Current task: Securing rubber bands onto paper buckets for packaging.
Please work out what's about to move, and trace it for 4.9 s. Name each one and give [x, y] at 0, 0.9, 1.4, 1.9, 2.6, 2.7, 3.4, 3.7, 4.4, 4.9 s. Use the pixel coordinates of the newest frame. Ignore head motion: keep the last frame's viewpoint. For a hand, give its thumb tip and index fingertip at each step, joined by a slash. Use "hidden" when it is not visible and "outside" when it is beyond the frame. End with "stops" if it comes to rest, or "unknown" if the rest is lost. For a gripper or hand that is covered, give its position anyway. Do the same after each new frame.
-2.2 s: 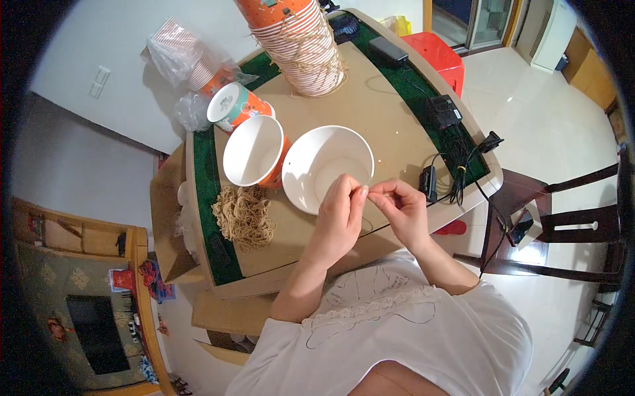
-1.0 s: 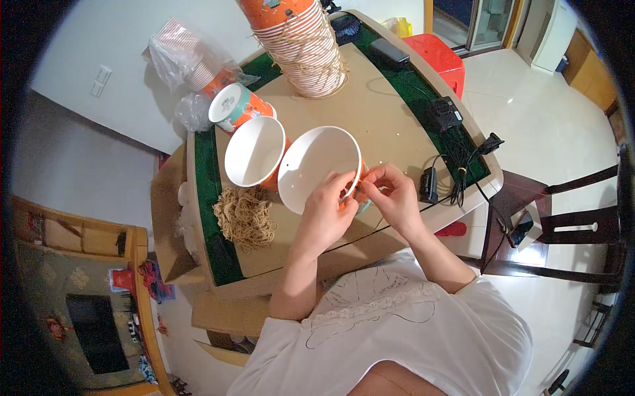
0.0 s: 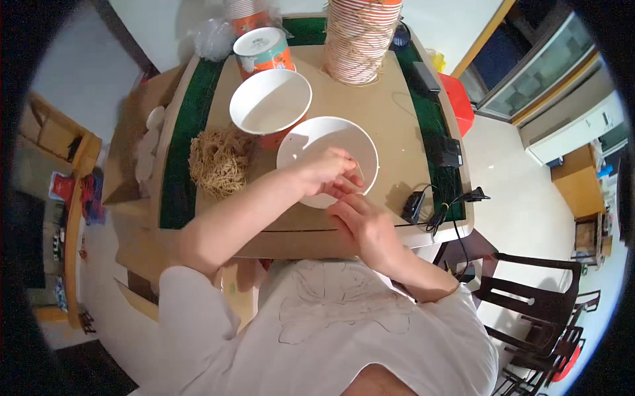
piece of tan twine: [360, 175] [367, 187] [366, 187] [354, 181] [366, 172] [366, 170] [393, 161] [374, 173] [372, 179] [368, 182]
left hand: [356, 163]/[358, 168] [359, 166]/[363, 169] [359, 167]/[363, 170] [360, 159]/[362, 162] [360, 185]/[352, 184] [359, 183]/[354, 183] [377, 182]/[378, 175] [375, 167]/[375, 173] [367, 176]/[366, 176] [360, 174]/[365, 170]
right hand: [340, 221]/[336, 213] [297, 348]/[277, 343] [248, 300]/[234, 295] [351, 189]/[346, 182] [372, 162]/[373, 160] [372, 162]/[374, 159] [389, 167]/[386, 164] [383, 173]/[385, 171] [384, 186]/[382, 176] [373, 187]/[376, 184]

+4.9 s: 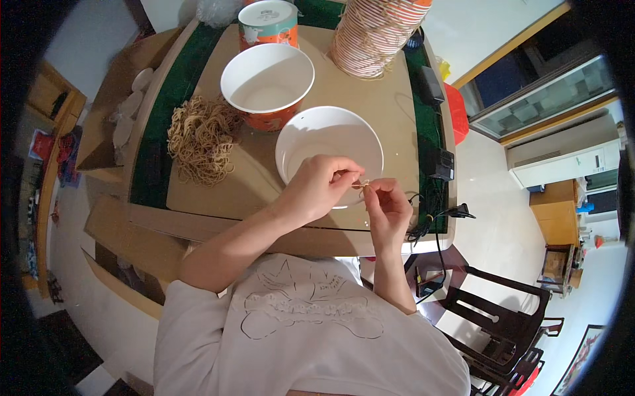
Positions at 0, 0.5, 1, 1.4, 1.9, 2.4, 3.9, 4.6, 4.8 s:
orange paper bucket: [329, 148] [329, 148] [329, 148] [329, 148] [320, 156] [325, 162] [339, 177] [344, 176] [337, 173]
piece of tan twine: [361, 185] [362, 184] [364, 181] [363, 180] [359, 178] [359, 181] [368, 223] [341, 191] [328, 187]
left hand: [355, 176]/[360, 173] [357, 184]/[356, 181] [355, 179]/[356, 174] [354, 177]/[352, 174] [351, 173]/[349, 171] [357, 173]/[355, 168] [351, 237]/[350, 238] [320, 223]/[325, 229] [316, 210]/[321, 218]
right hand: [365, 191]/[369, 189] [365, 188]/[368, 185] [364, 188]/[368, 185] [360, 186]/[365, 183] [361, 186]/[364, 181] [363, 187]/[364, 185] [387, 191]/[387, 196] [350, 119]/[332, 108] [363, 215]/[348, 183]

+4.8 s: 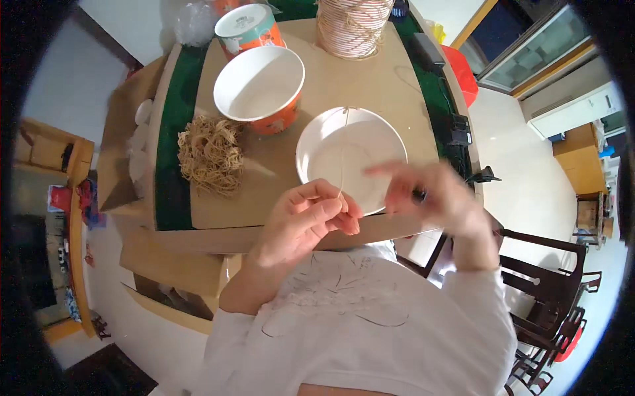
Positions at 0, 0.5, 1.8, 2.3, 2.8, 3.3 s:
orange paper bucket: [351, 160] [356, 160] [335, 154] [338, 152] [335, 156] [338, 158]
piece of tan twine: [342, 178] [328, 214] [360, 176] [350, 182] [298, 163] [300, 160]
left hand: [334, 204]/[341, 211] [323, 242]/[330, 241] [346, 187]/[350, 172] [334, 189]/[334, 183] [341, 200]/[350, 183] [355, 205]/[363, 188]
right hand: [385, 200]/[364, 169] [393, 228]/[392, 222] [367, 179]/[366, 180] [364, 183]/[364, 183] [360, 199]/[364, 198] [367, 204]/[366, 202]

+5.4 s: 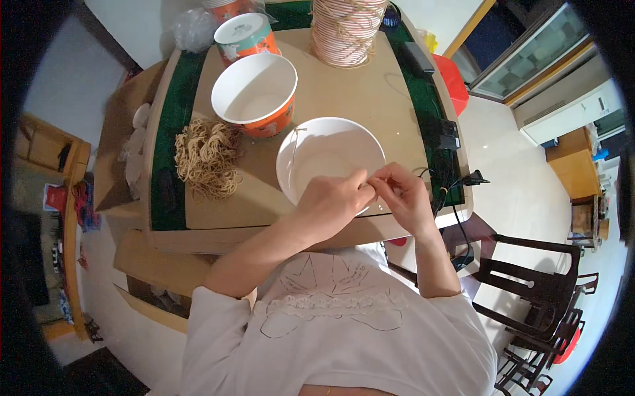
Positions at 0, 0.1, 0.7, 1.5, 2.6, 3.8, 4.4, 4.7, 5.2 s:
orange paper bucket: [330, 163] [330, 163] [330, 163] [330, 163] [330, 163] [330, 163] [332, 166] [355, 180] [344, 218]
piece of tan twine: [368, 182] [368, 179] [376, 189] [373, 185] [363, 178] [375, 179] [386, 172] [378, 165] [387, 166]
left hand: [365, 200]/[364, 195] [365, 199]/[363, 194] [373, 196]/[368, 197] [365, 185]/[366, 186] [356, 174]/[356, 174] [369, 174]/[364, 171] [383, 171]/[382, 174] [357, 164]/[357, 144] [309, 157]/[309, 177]
right hand: [374, 185]/[374, 182] [373, 184]/[374, 181] [378, 195]/[381, 191] [376, 196]/[376, 180] [364, 186]/[369, 183] [369, 184]/[373, 182] [389, 197]/[395, 177] [398, 181]/[405, 158] [393, 166]/[384, 154]

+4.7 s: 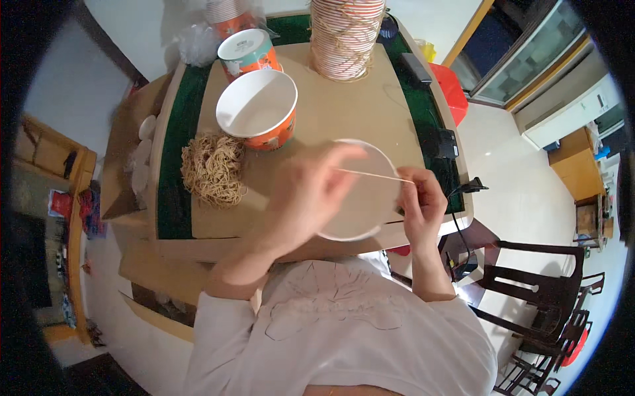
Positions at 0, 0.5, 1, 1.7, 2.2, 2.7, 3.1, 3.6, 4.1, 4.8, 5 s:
orange paper bucket: [353, 190] [344, 227] [351, 246] outside outside outside outside outside outside hidden hidden
orange paper bucket: [257, 109] [257, 109] [257, 109] [257, 109] [257, 109] [267, 104] [322, 126] stops
piece of tan twine: [375, 175] [385, 176] [399, 221] outside hidden hidden hidden hidden hidden hidden hidden
piece of tan twine: hidden hidden hidden hidden hidden hidden hidden [242, 145] [114, 151] [294, 219] [310, 207]
left hand: [354, 175]/[353, 156] [310, 169]/[310, 188] [312, 220]/[319, 221] unknown
right hand: [395, 190]/[402, 168] [391, 176]/[382, 165] [385, 223]/[372, 211] unknown

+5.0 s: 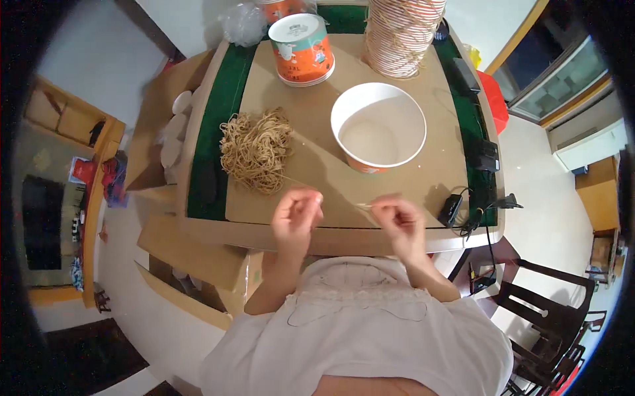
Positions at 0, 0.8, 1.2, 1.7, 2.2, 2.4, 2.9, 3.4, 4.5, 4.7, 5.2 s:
piece of tan twine: [359, 206] [386, 178] [385, 195] [385, 194] [386, 192] [386, 193] [384, 195] [384, 191] [381, 195] [382, 195] [390, 207]
left hand: [319, 199]/[318, 196] [376, 172]/[380, 166] [384, 182]/[372, 198] [385, 185]/[374, 196] [384, 190]/[377, 192] [382, 185]/[376, 195] [382, 189]/[376, 199] [380, 192]/[375, 196] [378, 196]/[373, 199] [378, 197]/[374, 197] [380, 166]/[386, 154]
right hand: [374, 212]/[374, 208] [395, 183]/[392, 184] [390, 201]/[391, 199] [391, 200]/[389, 199] [389, 198]/[389, 195] [392, 199]/[392, 197] [391, 200]/[391, 199] [388, 198]/[387, 196] [386, 200]/[384, 196] [386, 199]/[384, 196] [390, 182]/[390, 183]

